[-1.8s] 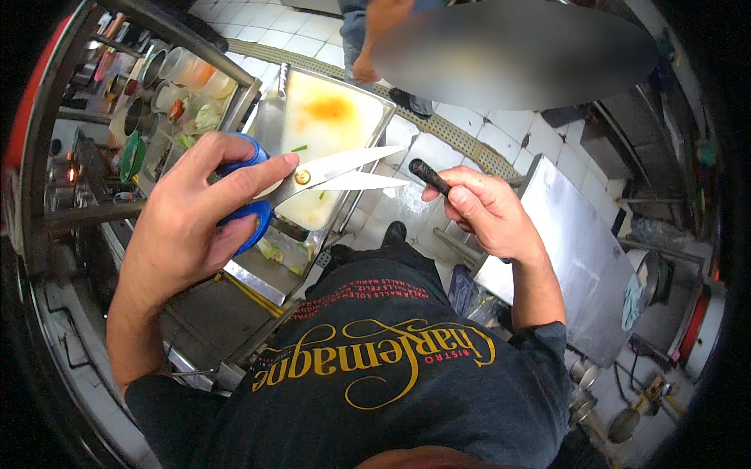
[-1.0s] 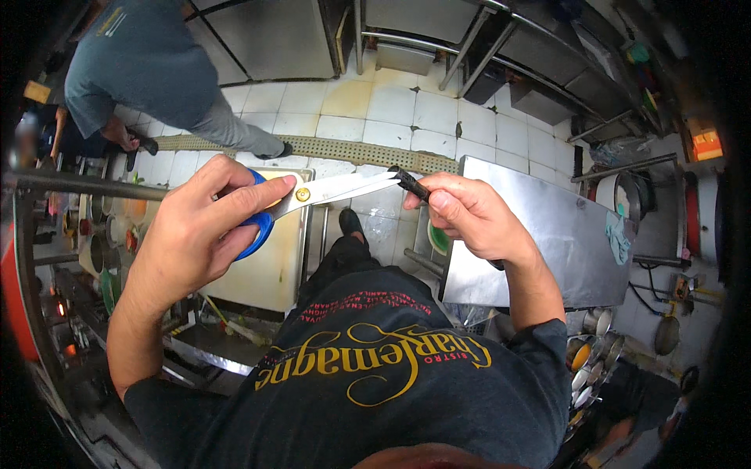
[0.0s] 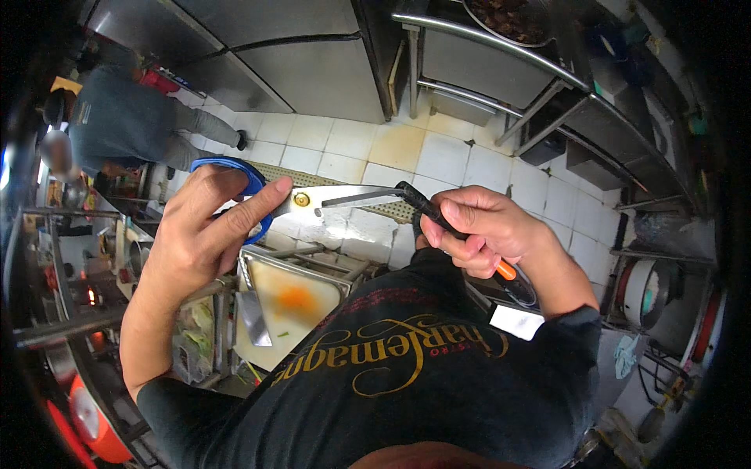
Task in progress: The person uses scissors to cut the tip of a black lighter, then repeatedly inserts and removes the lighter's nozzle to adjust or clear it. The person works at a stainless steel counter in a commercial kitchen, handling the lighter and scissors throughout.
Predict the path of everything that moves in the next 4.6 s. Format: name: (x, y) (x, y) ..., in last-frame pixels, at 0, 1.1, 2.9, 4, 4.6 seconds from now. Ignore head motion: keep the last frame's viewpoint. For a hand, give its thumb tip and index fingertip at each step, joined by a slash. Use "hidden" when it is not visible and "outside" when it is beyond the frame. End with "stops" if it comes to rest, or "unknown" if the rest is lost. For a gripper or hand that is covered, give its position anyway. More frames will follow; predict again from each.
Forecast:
blue-handled scissors: (300, 199) (204, 63) (135, 65) (118, 59) (129, 41)
black and orange utility lighter: (472, 244) (310, 29) (167, 54) (155, 51) (165, 47)
left hand: (245, 225)/(284, 180) (169, 93)/(192, 56) (124, 83)/(131, 65) (112, 72)/(115, 61) (119, 49)/(125, 44)
right hand: (445, 199)/(434, 243) (280, 32)/(296, 48) (159, 50)/(161, 57) (147, 50)/(150, 56) (157, 41)/(158, 48)

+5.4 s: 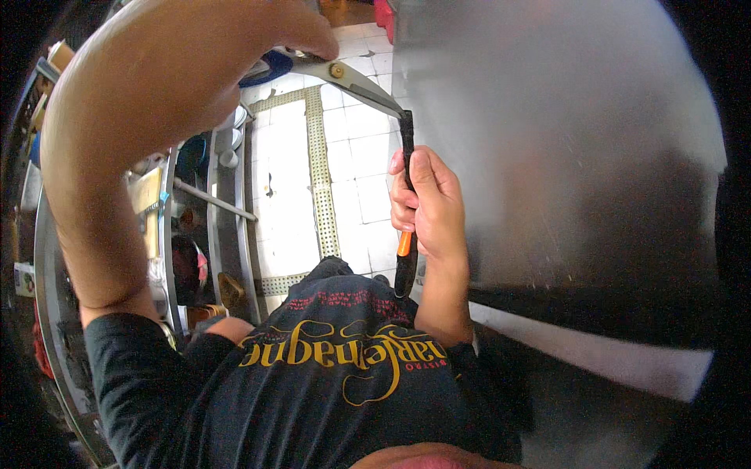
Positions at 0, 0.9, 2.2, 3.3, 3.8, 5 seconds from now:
blue-handled scissors: (336, 70) (173, 58) outside outside outside outside
black and orange utility lighter: (408, 209) (227, 84) outside outside outside outside
left hand: (241, 59)/(316, 42) (146, 69)/(168, 54) outside outside outside outside
right hand: (419, 150)/(395, 171) (239, 64)/(237, 82) outside outside outside outside

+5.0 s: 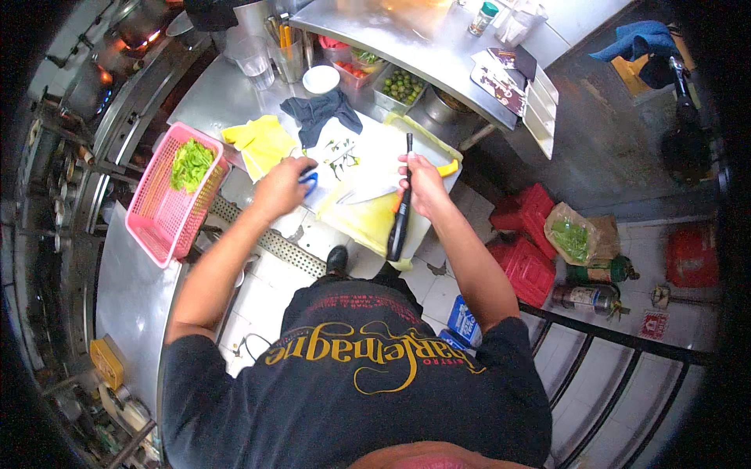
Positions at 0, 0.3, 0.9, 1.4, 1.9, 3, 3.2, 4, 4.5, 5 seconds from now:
blue-handled scissors: (317, 171) (351, 145) (365, 136) (365, 136) hidden hidden hidden hidden hidden hidden
black and orange utility lighter: (405, 199) (383, 165) (384, 147) (384, 147) hidden hidden hidden hidden hidden hidden
blue towel: (634, 42) (634, 42) (634, 42) (608, 8) outside hidden hidden hidden hidden hidden
gray swinging door with window: (610, 147) (610, 147) (610, 147) (610, 147) (618, 109) (606, 108) (611, 108) (612, 122) (579, 117) (542, 97)
left hand: (308, 184)/(314, 165) (344, 158)/(341, 146) (551, 64)/(554, 39) outside (572, 89)/(562, 75) (540, 44)/(540, 30) (525, 23)/(522, 13) (486, 13)/(484, 9) (502, 17)/(498, 14) outside
right hand: (413, 155)/(402, 161) (398, 137)/(394, 140) (647, 81)/(651, 81) (640, 50)/(634, 52) (587, 116)/(599, 97) (568, 106)/(578, 93) (568, 102)/(583, 100) (551, 79)/(566, 95) (524, 70)/(528, 83) (534, 72)/(533, 81)

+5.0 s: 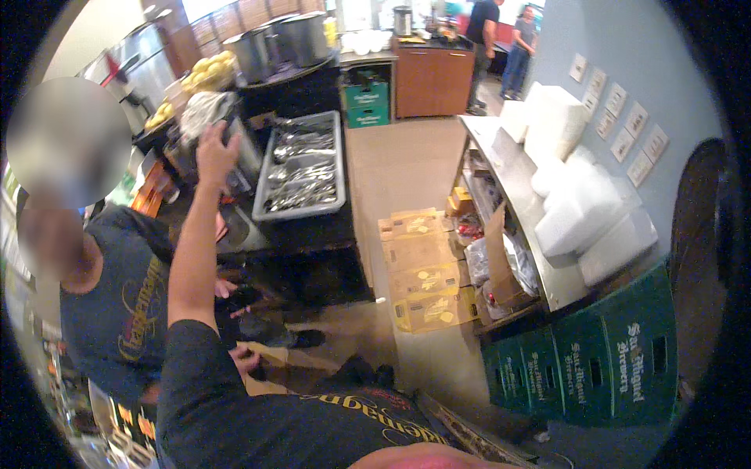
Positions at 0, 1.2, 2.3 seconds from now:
white cloth: (209, 113) (256, 65) hidden
left hand: (234, 137)/(217, 123) (308, 79)/(284, 72) (373, 109)/(370, 109)
right hand: (436, 371)/(444, 374) (273, 89)/(258, 91) (401, 81)/(401, 81)

